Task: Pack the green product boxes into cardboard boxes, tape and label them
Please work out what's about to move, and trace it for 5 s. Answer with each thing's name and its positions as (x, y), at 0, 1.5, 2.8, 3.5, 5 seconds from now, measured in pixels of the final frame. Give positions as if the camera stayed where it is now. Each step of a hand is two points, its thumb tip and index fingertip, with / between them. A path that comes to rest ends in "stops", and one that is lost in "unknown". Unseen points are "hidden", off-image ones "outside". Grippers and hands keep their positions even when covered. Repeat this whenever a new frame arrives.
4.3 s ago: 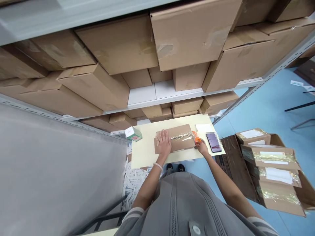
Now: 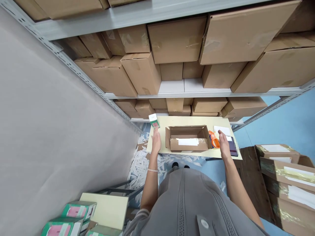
small cardboard shipping box: (187, 138) (186, 143) (185, 141) (154, 154) outside
left hand: (160, 131)/(159, 125) (179, 150)/(173, 141) (174, 154)/(172, 148) (144, 180)/(139, 170) unknown
right hand: (219, 135)/(217, 131) (198, 147)/(205, 137) (199, 153)/(198, 152) (173, 158)/(172, 157) outside

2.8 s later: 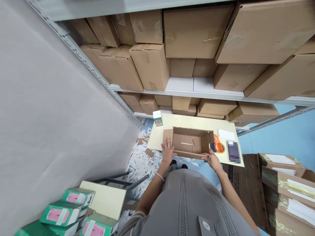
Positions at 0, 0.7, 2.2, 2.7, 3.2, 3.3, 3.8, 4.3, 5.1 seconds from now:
small cardboard shipping box: (188, 142) (155, 154) outside outside outside outside outside outside outside
left hand: (176, 154)/(174, 148) (144, 178)/(140, 168) unknown
right hand: (202, 156)/(200, 155) (175, 159)/(174, 158) outside outside outside outside outside outside outside

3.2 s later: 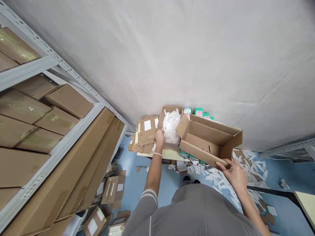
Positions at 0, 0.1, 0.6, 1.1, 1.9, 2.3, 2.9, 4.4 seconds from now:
small cardboard shipping box: (209, 140) (209, 140) (210, 142) (209, 143) (206, 142) (211, 145) outside outside
handful of white packing paper: (158, 132) (156, 129) (195, 130) (204, 143) (200, 142) (207, 144) (301, 188) outside
left hand: (162, 134)/(164, 134) (160, 132)/(163, 130) (186, 131)/(194, 126) (206, 143)/(203, 124) (189, 150)/(189, 138) (193, 149)/(194, 141) (283, 191)/(287, 179) outside
right hand: (219, 162)/(221, 161) (219, 162)/(221, 161) (218, 162)/(220, 161) (219, 164)/(219, 164) (218, 165)/(218, 164) (226, 171)/(223, 170) outside unknown

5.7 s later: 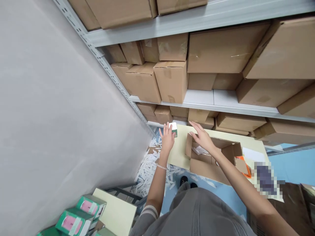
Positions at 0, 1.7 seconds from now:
right hand: (191, 132)/(189, 122) (171, 131)/(166, 122)

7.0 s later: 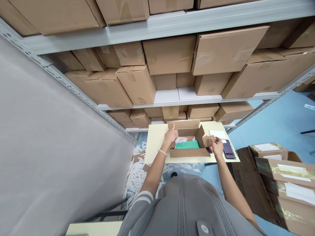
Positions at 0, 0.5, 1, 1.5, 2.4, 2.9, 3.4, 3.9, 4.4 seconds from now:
left hand: (176, 131)/(173, 124) (174, 134)/(174, 128) (172, 145)/(176, 142) (172, 156)/(175, 145) (175, 142)/(172, 128) (174, 143)/(177, 134) (174, 147)/(178, 139) (174, 147)/(177, 140) (181, 147)/(180, 138)

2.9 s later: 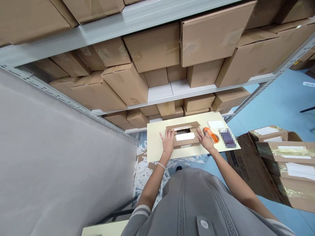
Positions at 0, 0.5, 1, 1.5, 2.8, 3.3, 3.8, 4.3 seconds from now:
orange and blue tape dispenser: (211, 135) (211, 135) (211, 135) (211, 135) (210, 134) (208, 125) (184, 127) (182, 130)
left hand: (172, 139)/(174, 129) (172, 143)/(176, 135) (173, 143)/(175, 135) (179, 142)/(178, 134) (185, 141)/(183, 133) (184, 141)/(183, 133) (181, 141)/(182, 134) (175, 130)/(178, 129)
right hand: (198, 135)/(198, 129) (198, 136)/(198, 132) (197, 138)/(197, 130) (196, 138)/(196, 131) (208, 140)/(208, 140) (212, 130)/(212, 130) (190, 120)/(195, 126) (187, 122)/(194, 127)

